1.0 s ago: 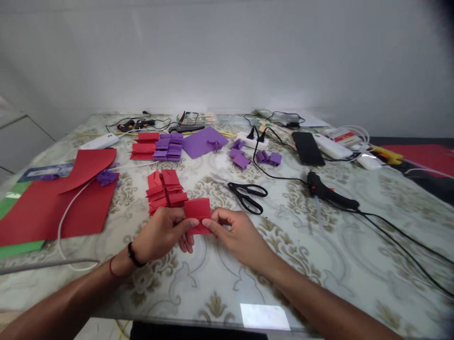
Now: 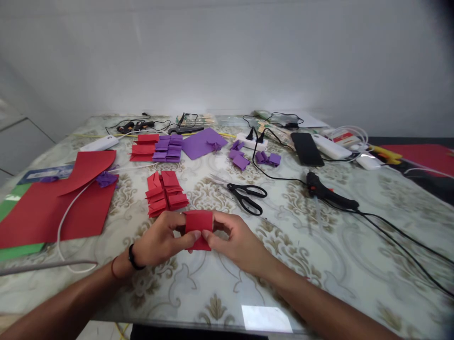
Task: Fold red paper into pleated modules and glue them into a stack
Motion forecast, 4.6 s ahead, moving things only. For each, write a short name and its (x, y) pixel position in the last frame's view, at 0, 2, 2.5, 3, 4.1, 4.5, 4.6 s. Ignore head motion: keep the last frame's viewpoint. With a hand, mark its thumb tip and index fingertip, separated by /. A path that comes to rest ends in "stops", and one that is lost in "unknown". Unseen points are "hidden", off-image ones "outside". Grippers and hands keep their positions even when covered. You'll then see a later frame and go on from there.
small red folded paper piece: (199, 229) (200, 222) (205, 225) (205, 222) (195, 219) (192, 218) (192, 218)
left hand: (201, 233)/(196, 245) (196, 230)/(205, 225) (194, 235)/(191, 237) (199, 235)/(198, 241) (202, 230)/(203, 236) (201, 227)/(198, 241) (201, 227)/(199, 241)

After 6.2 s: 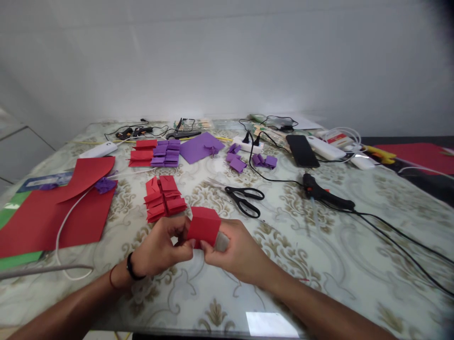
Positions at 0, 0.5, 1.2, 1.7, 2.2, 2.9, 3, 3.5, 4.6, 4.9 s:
small red folded paper piece: (204, 227) (207, 222) (195, 224) (196, 230) (192, 243) (179, 212) (169, 217) (151, 213) (201, 212) (196, 216)
left hand: (192, 244)/(191, 246) (189, 236)/(184, 237) (198, 226)/(199, 206) (196, 228)/(198, 222) (193, 233)/(194, 242) (237, 263)/(250, 260) (268, 298)/(280, 296) outside (194, 224)/(193, 227) (197, 227)/(200, 227)
right hand: (203, 244)/(200, 244) (205, 237)/(206, 239) (201, 230)/(204, 236) (203, 225)/(203, 227) (208, 241)/(209, 241) (184, 212)/(193, 214) (173, 214)/(183, 216) (162, 206)/(174, 213) (205, 227)/(206, 229) (202, 227)/(203, 232)

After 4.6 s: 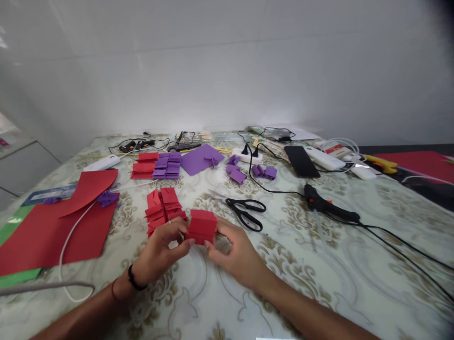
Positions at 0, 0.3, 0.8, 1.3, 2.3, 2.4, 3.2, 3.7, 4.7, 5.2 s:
small red folded paper piece: (202, 227) (196, 230) (199, 235) (197, 233) (199, 244) (200, 245) (199, 242) (200, 247) (203, 250) (202, 251)
left hand: (195, 240)/(194, 242) (198, 243)/(201, 243) (198, 249)/(199, 251) (195, 247)/(192, 253) (201, 259)/(203, 262) (201, 259)/(203, 262) (200, 258)/(201, 260) (196, 265)/(200, 265) (199, 259)/(196, 264) (197, 266)/(204, 264)
right hand: (206, 243)/(207, 245) (203, 243)/(204, 247) (209, 249)/(217, 258) (198, 247)/(201, 248) (202, 261)/(208, 266) (203, 261)/(210, 265) (202, 257)/(201, 260) (207, 265)/(208, 269) (204, 261)/(193, 254) (206, 268)/(205, 268)

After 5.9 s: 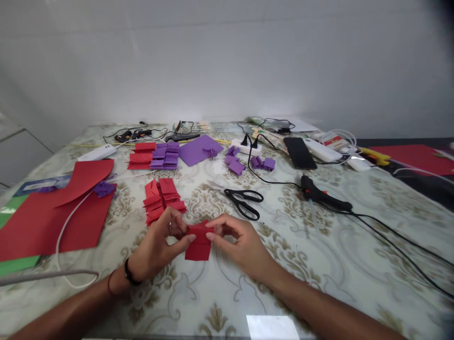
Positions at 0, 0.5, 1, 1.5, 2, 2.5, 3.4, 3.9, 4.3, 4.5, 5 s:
small red folded paper piece: (199, 241) (202, 248) (189, 245) (191, 249) (196, 240) (199, 229) (201, 234) (199, 246) (201, 248) stops
left hand: (193, 236)/(186, 229) (196, 238)/(199, 232) (190, 234)/(189, 219) (196, 244)/(191, 229) (191, 236)/(194, 241) (192, 251)/(201, 241) (193, 242)/(189, 245) (200, 245)/(200, 228) (202, 248)/(200, 250) stops
right hand: (207, 233)/(205, 229) (208, 233)/(209, 235) (207, 261)/(195, 230) (201, 265)/(195, 258) (203, 242)/(200, 246) (210, 242)/(205, 239) (209, 238)/(211, 244) (206, 244)/(208, 246) (202, 243)/(203, 239) (201, 242)/(207, 250) (201, 243)/(206, 252)

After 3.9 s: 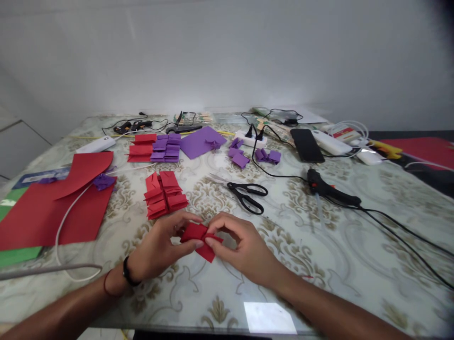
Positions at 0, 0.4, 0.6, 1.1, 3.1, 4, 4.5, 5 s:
left hand: (202, 240)/(202, 222) (204, 242)/(202, 245) (204, 242)/(202, 245) (205, 244)/(203, 248) (203, 238)/(188, 251) (198, 230)/(185, 249) unknown
right hand: (208, 238)/(210, 241) (204, 237)/(205, 233) (203, 236)/(209, 244) (203, 238)/(208, 246) (198, 246)/(205, 257) (198, 247)/(209, 259) (212, 231)/(209, 237) (214, 237)/(208, 235)

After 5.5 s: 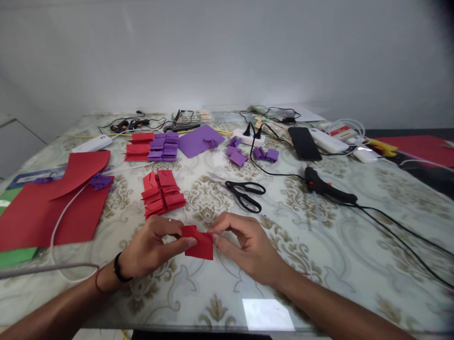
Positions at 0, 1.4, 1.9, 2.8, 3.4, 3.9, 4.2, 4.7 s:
small red folded paper piece: (199, 243) (197, 249) (193, 252) (200, 227) (197, 231) (194, 237) (193, 238) (200, 248)
left hand: (196, 238)/(187, 252) (199, 241)/(184, 256) (196, 241)/(188, 254) (191, 228)/(194, 212) (202, 241)/(209, 237) (203, 245)/(203, 245) (203, 242)/(203, 246) (201, 248)/(202, 254)
right hand: (213, 233)/(213, 241) (201, 242)/(205, 246) (205, 246)/(210, 248) (206, 232)/(215, 242) (208, 246)/(214, 250) (210, 237)/(212, 241) (209, 243)/(212, 247) (209, 248)/(209, 252)

